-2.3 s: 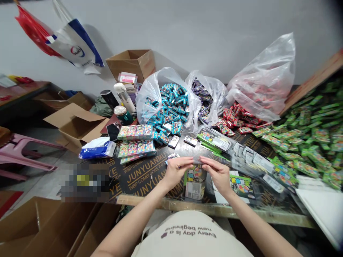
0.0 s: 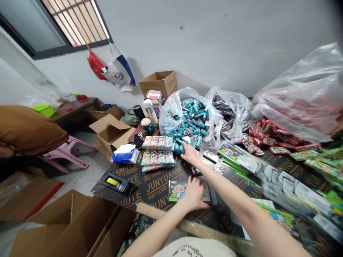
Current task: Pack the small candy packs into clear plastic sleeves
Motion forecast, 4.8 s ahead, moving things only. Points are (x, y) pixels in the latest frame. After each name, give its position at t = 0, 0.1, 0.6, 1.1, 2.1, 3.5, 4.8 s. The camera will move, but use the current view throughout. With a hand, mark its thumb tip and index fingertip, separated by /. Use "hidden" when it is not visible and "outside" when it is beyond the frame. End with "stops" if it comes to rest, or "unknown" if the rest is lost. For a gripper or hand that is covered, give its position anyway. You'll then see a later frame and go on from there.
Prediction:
clear sleeve with printed card: (186, 191) (187, 191) (189, 191) (189, 191) (191, 189) (188, 190) (198, 184)
blue candy pack: (181, 148) (190, 149) (204, 167) (194, 184) (211, 188) (214, 184) hidden
left hand: (211, 207)/(206, 180) (205, 197)/(199, 176) (200, 169)/(198, 169) (200, 173)/(196, 166) (197, 204)/(195, 172) (210, 181)/(215, 185) (204, 196)/(201, 169)
right hand: (183, 153)/(181, 142) (189, 153)/(187, 143) (213, 168)/(210, 158) (205, 200)/(205, 171) (215, 203)/(220, 175) (216, 199)/(220, 171) (223, 186)/(223, 169)

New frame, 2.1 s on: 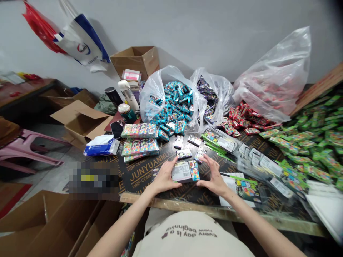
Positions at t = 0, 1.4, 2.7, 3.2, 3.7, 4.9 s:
clear sleeve with printed card: (174, 173) (171, 176) (182, 168) (180, 170) stops
red candy pack: hidden hidden hidden (233, 124) (204, 165) (208, 174)
left hand: (181, 186)/(179, 157) (192, 164)/(197, 167) (187, 178)/(185, 154) (192, 178)/(191, 160) (203, 159)/(204, 163) (185, 184)/(190, 156)
right hand: (197, 183)/(202, 157) (198, 179)/(202, 154) (204, 167)/(205, 151) (232, 125)/(234, 120) (206, 175)/(206, 151) (210, 184)/(206, 161)

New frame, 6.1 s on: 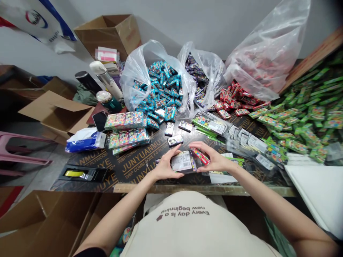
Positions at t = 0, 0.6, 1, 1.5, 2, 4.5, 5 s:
clear sleeve with printed card: (176, 163) (171, 163) (176, 162) (179, 155) (188, 155) hidden hidden
red candy pack: (201, 156) (206, 156) (202, 155) (209, 164) (213, 157) hidden hidden
cardboard box of green candy: (319, 71) (319, 71) (319, 71) (319, 71) (319, 71) outside outside
left hand: (182, 176)/(180, 145) (180, 173)/(175, 145) (183, 172)/(183, 144) (186, 165)/(188, 139) (192, 165)/(197, 139) unknown
right hand: (199, 172)/(191, 147) (201, 168)/(193, 147) (200, 169)/(193, 146) (207, 161)/(202, 150) (213, 147)/(210, 146) outside unknown

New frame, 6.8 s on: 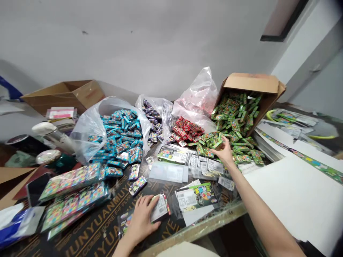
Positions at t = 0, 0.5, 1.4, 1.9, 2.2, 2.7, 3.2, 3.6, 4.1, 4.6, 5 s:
clear sleeve with printed card: (146, 215) (137, 228) (141, 225) (140, 225) (143, 228) (142, 231) (140, 230) (141, 225) (140, 222) (140, 219) (140, 210)
green candy pack: (217, 143) (165, 207) (168, 209) (169, 210) (169, 212) (169, 217) (167, 214) (166, 209) (168, 214) (166, 211) (152, 190)
left hand: (158, 221)/(161, 196) (163, 207)/(162, 211) (156, 237)/(151, 195) (156, 238)/(151, 195) (158, 243)/(152, 197) (158, 244)/(153, 200) (154, 244)/(148, 201) (154, 237)/(145, 196) (153, 236)/(144, 193) (157, 229)/(145, 191) (157, 214)/(140, 186)
right hand: (211, 150)/(220, 137) (170, 221)/(167, 188) (176, 220)/(168, 191) (171, 225)/(159, 200) (170, 228)/(160, 202) (170, 232)/(159, 206) (165, 230)/(159, 202) (166, 228)/(160, 197) (169, 237)/(160, 201) (163, 235)/(155, 200) (156, 200)/(149, 183)

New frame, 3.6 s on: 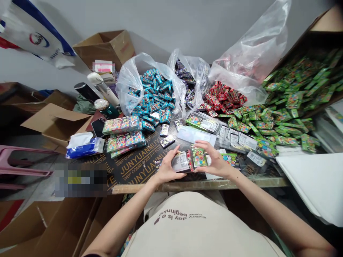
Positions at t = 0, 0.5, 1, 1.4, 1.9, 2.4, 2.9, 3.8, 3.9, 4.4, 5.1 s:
clear sleeve with printed card: (176, 163) (175, 161) (177, 159) (176, 153) (183, 164) (185, 163) stops
green candy pack: (199, 157) (202, 160) (200, 158) (190, 140) (185, 140) (185, 140) (190, 133) (188, 139) (189, 139) hidden hidden
left hand: (185, 174)/(179, 145) (184, 173)/(179, 142) (189, 169)/(181, 140) (189, 160)/(177, 136) (179, 144)/(179, 140) (184, 144)/(182, 141) (186, 150)/(186, 147) (186, 151)/(185, 147) (186, 150)/(185, 147) (177, 143)/(182, 145) (184, 143)/(184, 143)
right hand: (197, 170)/(195, 147) (201, 175)/(196, 149) (196, 173)/(191, 148) (192, 148)/(188, 133) (191, 139)/(185, 136) (189, 137)/(186, 137) (194, 133)/(190, 127) (195, 137)/(190, 134) (193, 136)/(188, 134) (191, 146)/(189, 141) (199, 143)/(195, 140)

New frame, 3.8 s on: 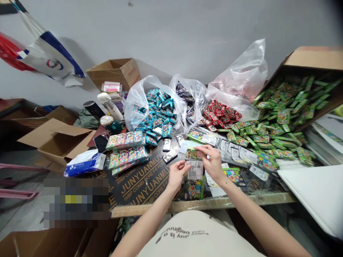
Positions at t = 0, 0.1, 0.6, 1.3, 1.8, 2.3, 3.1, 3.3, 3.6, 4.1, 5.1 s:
left hand: (191, 166)/(190, 162) (191, 165)/(190, 162) (183, 158)/(186, 160) (189, 158)/(189, 158) (191, 160)/(189, 157) (189, 161)/(191, 160) (192, 162)/(196, 161) (191, 161)/(195, 161) (191, 162)/(195, 161) (192, 162)/(195, 162) (186, 161)/(188, 159)
right hand: (199, 152)/(194, 149) (198, 151)/(192, 149) (196, 161)/(194, 156) (204, 158)/(199, 155) (199, 159)/(197, 156) (199, 159)/(197, 159) (224, 161)/(215, 155) (223, 159)/(217, 154) (212, 164)/(212, 165) (214, 165)/(214, 167) (199, 154)/(199, 152)

